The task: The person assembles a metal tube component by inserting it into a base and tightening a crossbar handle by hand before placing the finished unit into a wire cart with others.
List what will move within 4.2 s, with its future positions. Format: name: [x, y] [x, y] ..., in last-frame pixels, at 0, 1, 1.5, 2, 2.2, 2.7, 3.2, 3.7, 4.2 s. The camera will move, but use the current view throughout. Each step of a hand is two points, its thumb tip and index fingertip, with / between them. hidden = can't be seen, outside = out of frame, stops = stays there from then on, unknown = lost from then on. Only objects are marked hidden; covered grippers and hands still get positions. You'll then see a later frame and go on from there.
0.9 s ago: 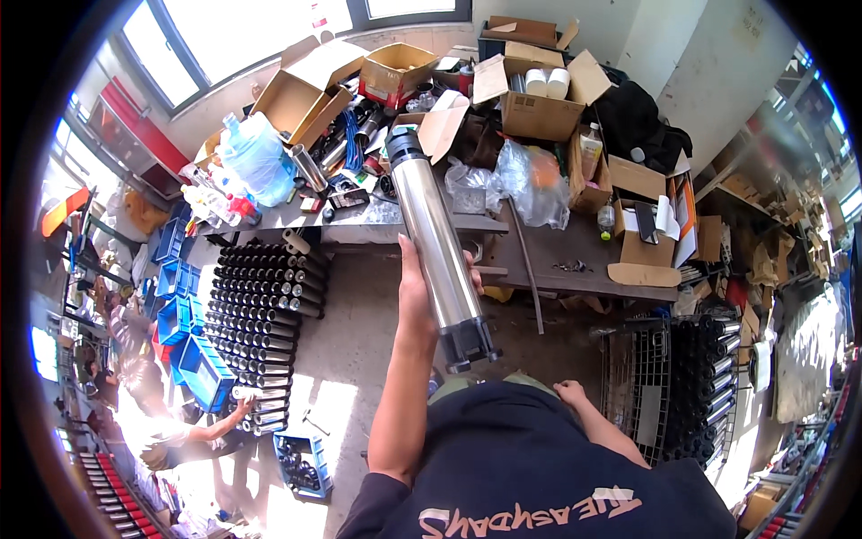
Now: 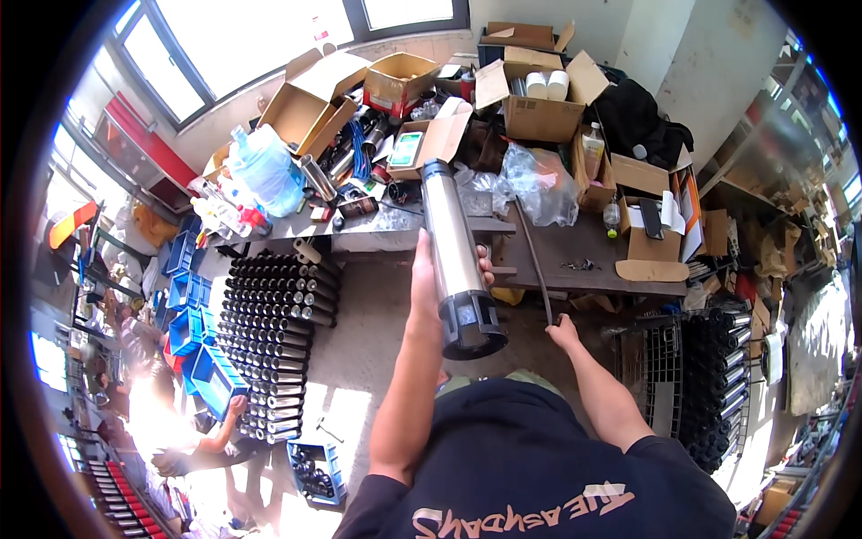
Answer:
steel tube with black end caps: [454, 251] [482, 274] [459, 225] [458, 192] [453, 195] [456, 195] [446, 195] [505, 229] [474, 225]
long dark metal bar: [536, 261] [570, 283] [573, 229] [567, 164] [553, 166] [549, 174] [543, 178] [558, 250] [547, 259]
left hand: [419, 230]/[475, 242] [460, 260]/[498, 272] [449, 216]/[465, 212] [448, 194]/[471, 196] [446, 196]/[469, 198] [450, 203]/[474, 214] [445, 201]/[470, 211] [490, 229]/[527, 211] [435, 218]/[478, 222]
right hand: [547, 327]/[559, 316] [585, 366]/[590, 385] [606, 327]/[615, 341] [643, 172]/[654, 184] [628, 158]/[641, 176] [633, 171]/[637, 184] [628, 175]/[633, 189] [588, 301]/[587, 328] [555, 300]/[552, 305]

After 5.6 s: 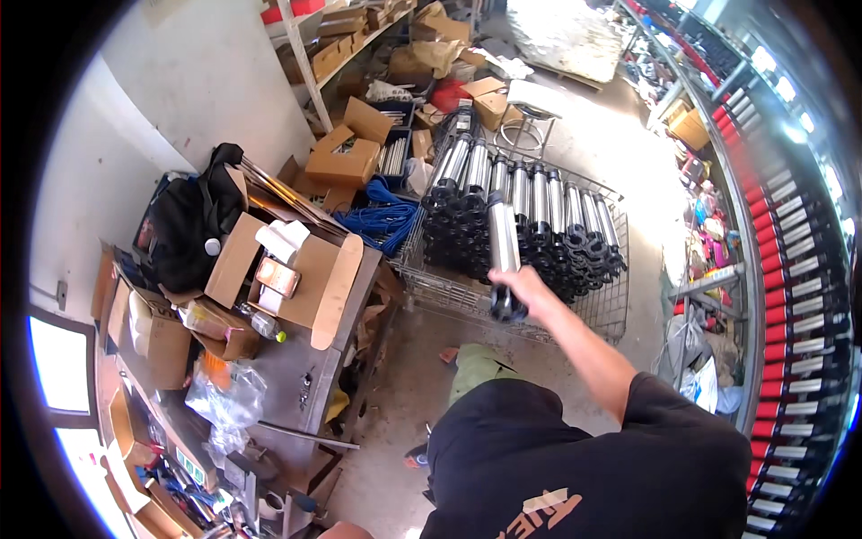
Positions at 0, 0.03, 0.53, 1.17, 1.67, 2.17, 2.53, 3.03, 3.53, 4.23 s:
steel tube with black end caps: [504, 251] [512, 236] [498, 173] [451, 170] [451, 170] hidden hidden hidden hidden hidden
right hand: [491, 276]/[493, 283] [499, 260]/[501, 268] [497, 212]/[508, 193] [471, 274]/[473, 256] [442, 313]/[439, 295] [401, 351]/[393, 336] [352, 408]/[344, 402] [334, 409]/[331, 401] [279, 290]/[287, 259] [262, 293]/[262, 269]

